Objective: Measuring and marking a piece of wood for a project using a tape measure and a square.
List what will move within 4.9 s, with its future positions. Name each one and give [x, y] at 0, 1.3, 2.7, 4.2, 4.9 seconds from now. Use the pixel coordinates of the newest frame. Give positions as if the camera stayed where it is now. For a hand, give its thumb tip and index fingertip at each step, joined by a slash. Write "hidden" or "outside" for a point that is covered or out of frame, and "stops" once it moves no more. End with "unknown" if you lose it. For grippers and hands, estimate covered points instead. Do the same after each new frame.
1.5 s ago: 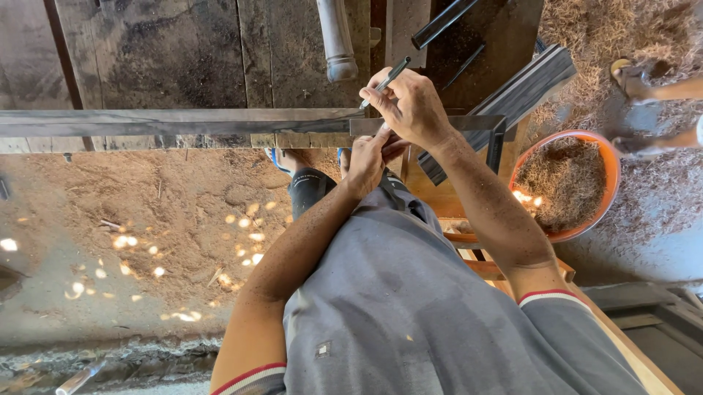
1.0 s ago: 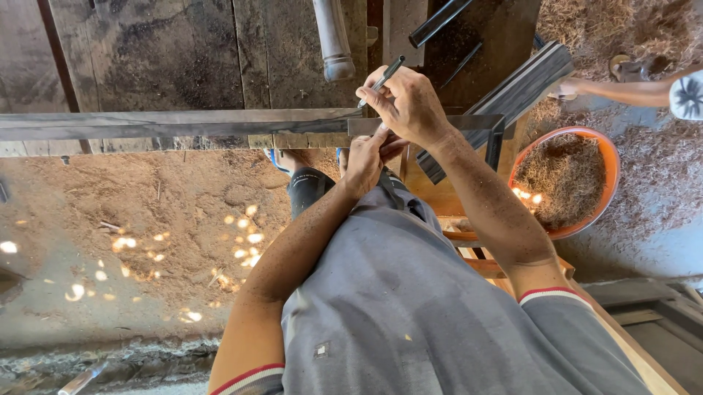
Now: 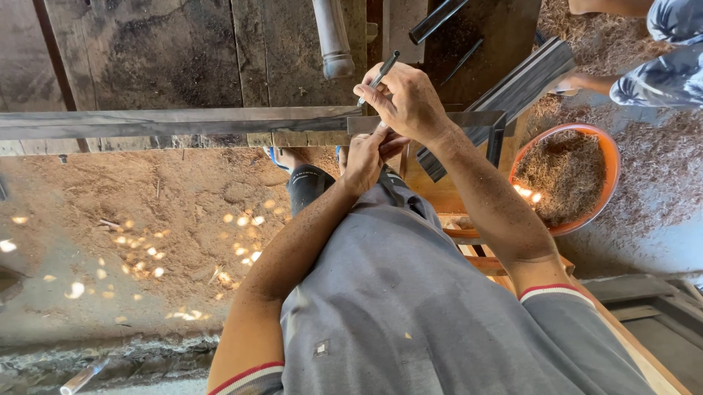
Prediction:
black and silver pen: [379, 77] [441, 63] [368, 134] [404, 133] [374, 123]
metal try square with black handle: [453, 120] [434, 125] [334, 82] stops
left hand: [383, 123]/[400, 129] [395, 119]/[408, 125] [301, 152]/[322, 132] [298, 141]/[321, 134] [299, 143]/[320, 135]
right hand: [357, 90]/[367, 88] [433, 66]/[432, 76] [344, 131]/[337, 135] [395, 128]/[384, 139] [364, 119]/[364, 107]

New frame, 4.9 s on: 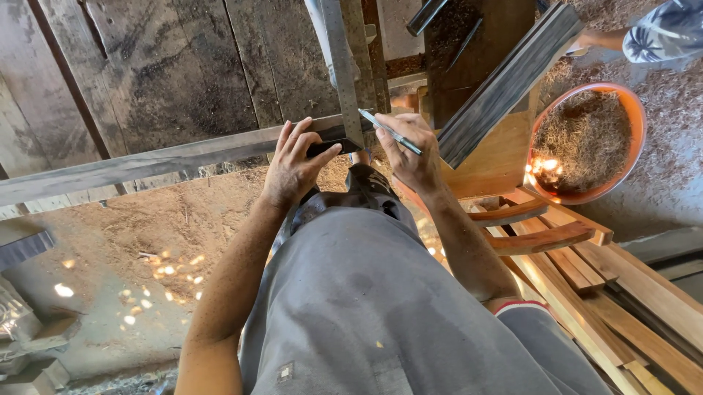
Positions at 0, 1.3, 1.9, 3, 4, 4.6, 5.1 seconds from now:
black and silver pen: [390, 132] [390, 137] [390, 138] [406, 158] [408, 174] [371, 192] [315, 198]
metal try square with black handle: [346, 97] [347, 97] [348, 96] [345, 99] [229, 47] [215, 40] [215, 40]
left hand: [318, 159]/[338, 149] [316, 159]/[340, 148] [319, 159]/[339, 149] [313, 160]/[336, 151] [213, 85]/[214, 81] outside [2, 99]/outside
right hand: [380, 130]/[378, 117] [381, 136]/[378, 122] [380, 136]/[377, 122] [396, 157]/[393, 144] [384, 173]/[388, 175] [362, 189]/[365, 181] [292, 198]/[305, 194]

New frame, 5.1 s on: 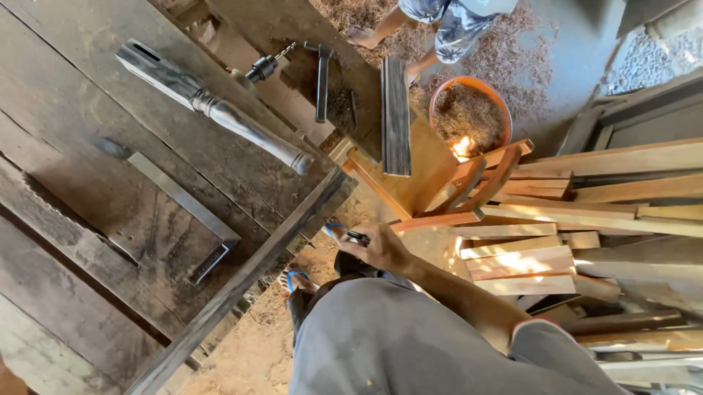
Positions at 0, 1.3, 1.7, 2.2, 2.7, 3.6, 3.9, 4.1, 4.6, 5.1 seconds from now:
black and silver pen: [356, 236] [340, 225] [361, 200] [367, 173] [356, 174] [395, 114] [394, 131] [383, 128] [367, 124] [321, 178]
yellow tape measure: hidden [342, 251] [362, 209] [371, 173] [363, 177] [402, 117] [404, 137] [391, 135] [380, 136] [324, 196]
left hand: [70, 357]/[19, 350] [338, 255]/[333, 247] [294, 249]/[290, 249] [168, 343]/[173, 335] [296, 225]/[304, 219] [218, 315]/[227, 304] [219, 311]/[225, 298] [223, 295]/[226, 289] [225, 282]/[229, 275] [312, 192]/[292, 189]
right hand: [342, 247]/[347, 240] [354, 260]/[327, 241] [371, 218]/[340, 208] [382, 189]/[357, 183] [372, 189]/[345, 181] [409, 127]/[387, 122] [412, 149]/[388, 143] [400, 147]/[378, 142] [388, 148]/[363, 138] [338, 197]/[310, 188]

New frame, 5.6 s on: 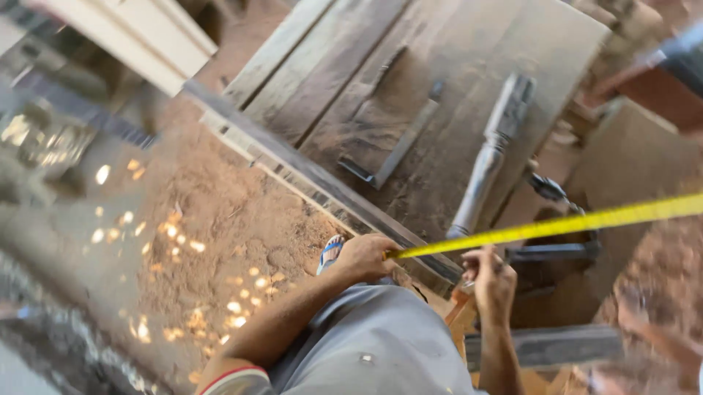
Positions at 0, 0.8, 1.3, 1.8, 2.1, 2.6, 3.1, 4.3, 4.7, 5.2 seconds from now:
black and silver pen: [497, 263] [444, 219] [491, 226] [546, 230] [551, 228] [509, 232] [463, 216] [447, 227] [454, 227] [458, 231]
yellow tape measure: [379, 257] [334, 240] [306, 225] [329, 214] [340, 209] [361, 203] [369, 205] [386, 216] stops
left hand: [389, 261]/[397, 251] [338, 249]/[333, 240] [324, 238]/[312, 226] [349, 228]/[340, 205] [370, 224]/[343, 202] [387, 213]/[366, 205] [394, 216]/[370, 208] [410, 232]/[388, 212] [405, 226]/[386, 217] [405, 230]/[385, 218]
right hand: [486, 249]/[468, 257] [417, 217]/[433, 207] [457, 224]/[479, 226] [510, 224]/[529, 227] [513, 220]/[533, 225] [474, 221]/[500, 201] [430, 219]/[454, 207] [415, 226]/[441, 223] [419, 231]/[445, 220] [427, 233]/[450, 224]

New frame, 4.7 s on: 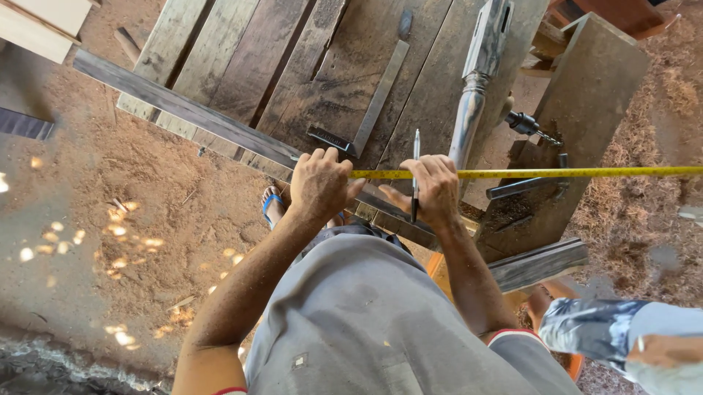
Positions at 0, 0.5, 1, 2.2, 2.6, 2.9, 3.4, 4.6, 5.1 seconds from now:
black and silver pen: [415, 176] [420, 179] [423, 182] [425, 183] [424, 182] [422, 182] [432, 184] [449, 189] [447, 189]
yellow tape measure: [341, 176] [339, 178] [333, 181] [340, 179] [341, 179] [342, 179] [338, 179] [332, 182] [327, 184]
left hand: [364, 183]/[343, 176] [365, 187]/[342, 177] [355, 191]/[337, 179] [371, 185]/[345, 177] [371, 186]/[343, 180] [372, 186]/[343, 180] [369, 186]/[340, 181] [363, 190]/[334, 185] [361, 191]/[331, 185]
right hand: [381, 187]/[405, 170] [388, 187]/[411, 173] [392, 184]/[415, 176] [394, 185]/[416, 177] [393, 188]/[413, 172] [390, 188]/[411, 173] [399, 188]/[420, 175] [428, 191]/[437, 178] [430, 191]/[436, 179]

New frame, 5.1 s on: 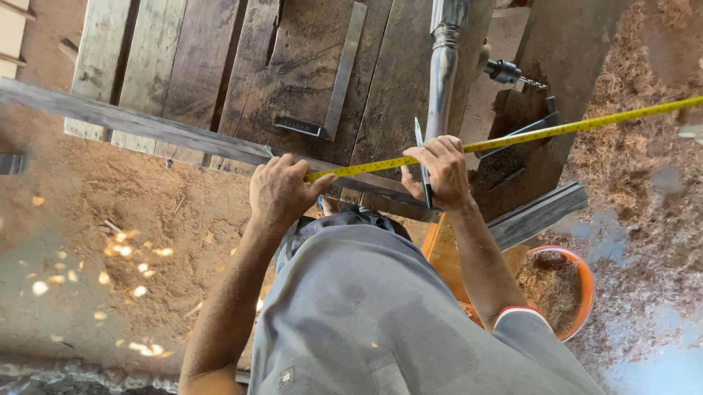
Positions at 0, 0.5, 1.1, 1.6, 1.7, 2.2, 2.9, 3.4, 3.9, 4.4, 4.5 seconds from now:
black and silver pen: [423, 162] [520, 188] [328, 220] [400, 247] [404, 248] [448, 238] [486, 214] [484, 215] [483, 217] [485, 220] [485, 213]
yellow tape measure: [298, 179] [286, 191] [324, 218] [384, 257] [388, 256] [440, 249] [478, 226] [475, 226] [475, 227] [477, 228] [477, 221]
left hand: [334, 179]/[303, 178] [294, 184]/[287, 186] [330, 190]/[333, 190] [156, 84]/[178, 84] [131, 90]/[151, 89] [184, 127]/[186, 131] [284, 165]/[285, 170] [277, 167]/[269, 178] [280, 169]/[288, 162] [285, 175]/[295, 166] [289, 173]/[297, 163]
right hand: [405, 167]/[409, 154] [520, 179]/[514, 158] [303, 236]/[329, 194] [373, 270]/[382, 239] [378, 269]/[384, 241] [429, 265]/[426, 241] [473, 236]/[465, 220] stops

